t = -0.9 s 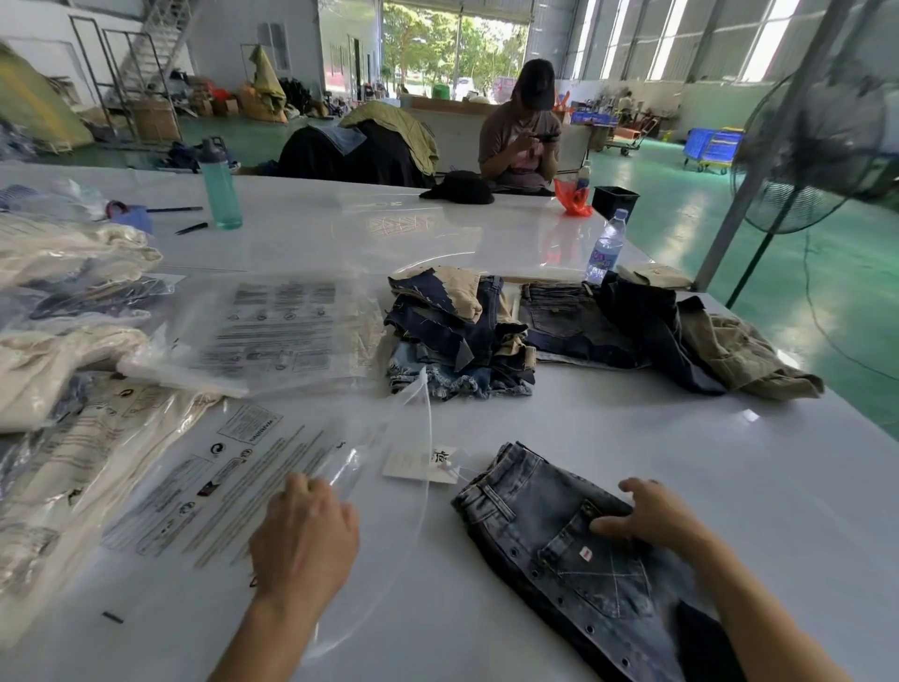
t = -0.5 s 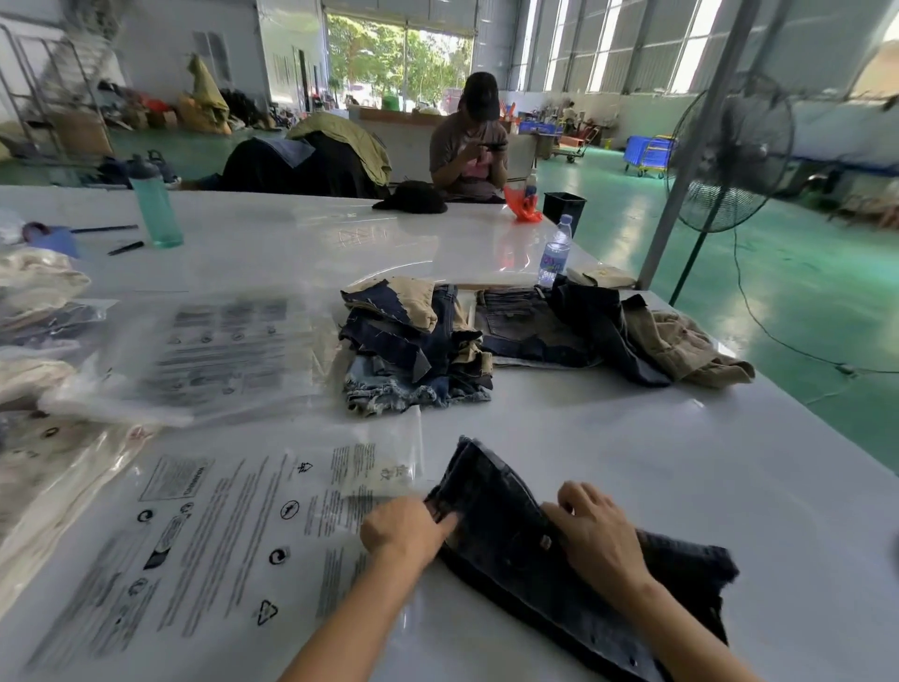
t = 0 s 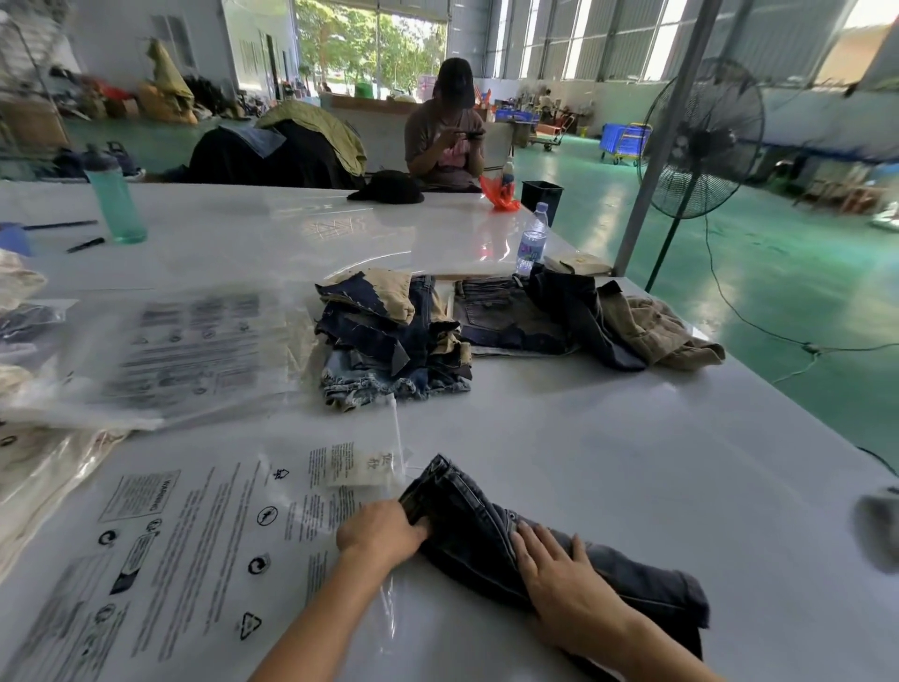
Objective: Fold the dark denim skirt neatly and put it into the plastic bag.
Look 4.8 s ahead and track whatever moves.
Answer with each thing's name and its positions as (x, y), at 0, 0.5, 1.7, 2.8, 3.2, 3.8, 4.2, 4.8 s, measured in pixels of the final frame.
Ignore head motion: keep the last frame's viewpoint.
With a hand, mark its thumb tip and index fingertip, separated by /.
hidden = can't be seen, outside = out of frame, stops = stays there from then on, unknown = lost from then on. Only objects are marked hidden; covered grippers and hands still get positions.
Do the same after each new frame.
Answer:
dark gray denim skirt: (541, 562) (557, 500) (456, 543) (412, 559) (337, 554) (264, 528) (256, 526) (364, 529)
clear printed plastic bag: (197, 562) (191, 567) (197, 593) (239, 581) (243, 579) (223, 568) (233, 571) (263, 560)
left hand: (429, 516)/(395, 530) (351, 540)/(363, 521) (343, 561)/(374, 469) (395, 600)/(422, 510) (392, 592)/(425, 501) (424, 548)/(426, 481) (387, 576)/(362, 514) (445, 659)/(449, 597)
right hand: (538, 583)/(525, 518) (571, 518)/(551, 475) (442, 537)/(438, 526) (506, 572)/(510, 547) (448, 526)/(436, 513) (425, 507)/(413, 510) (392, 490)/(417, 473) (457, 457)/(472, 446)

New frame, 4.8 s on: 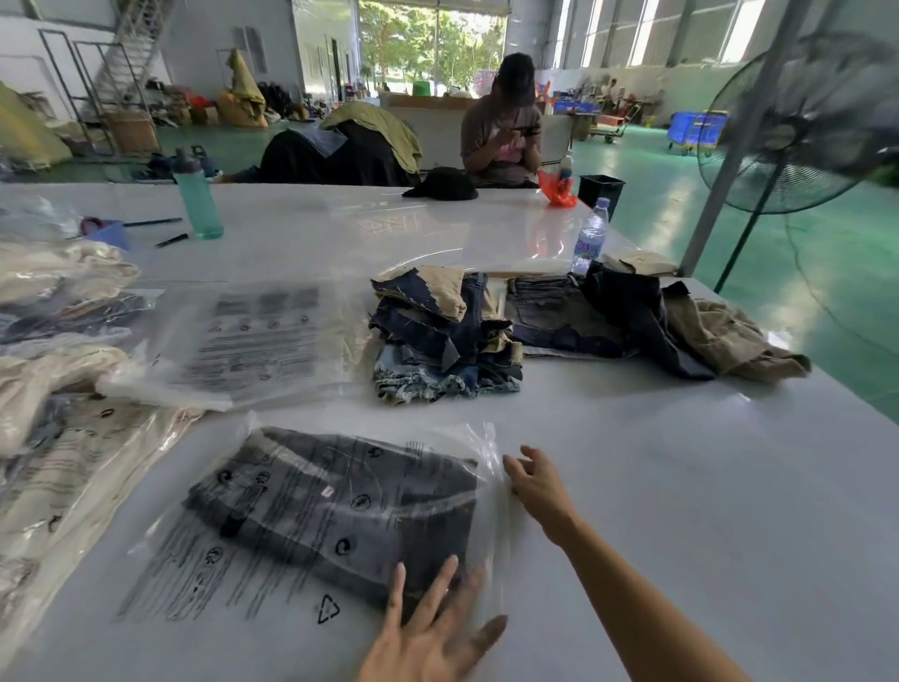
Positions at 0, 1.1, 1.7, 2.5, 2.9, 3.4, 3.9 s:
dark gray denim skirt: (348, 509) (348, 509) (348, 509) (348, 509) (348, 509) (348, 509) (397, 519)
clear printed plastic bag: (316, 541) (355, 531) (358, 535) (373, 554) (380, 553) (377, 549) (365, 544)
left hand: (487, 661)/(492, 599) (429, 523)/(402, 470) (443, 501)/(417, 456) (546, 417)/(542, 419) (521, 357)/(515, 365) (436, 432)/(417, 437) (355, 589)/(294, 615)
right hand: (504, 458)/(520, 448) (548, 453)/(546, 455) (548, 455)/(545, 457) (540, 428)/(540, 431) (529, 493)/(534, 503) (568, 569)/(592, 600) (452, 477)/(483, 434)

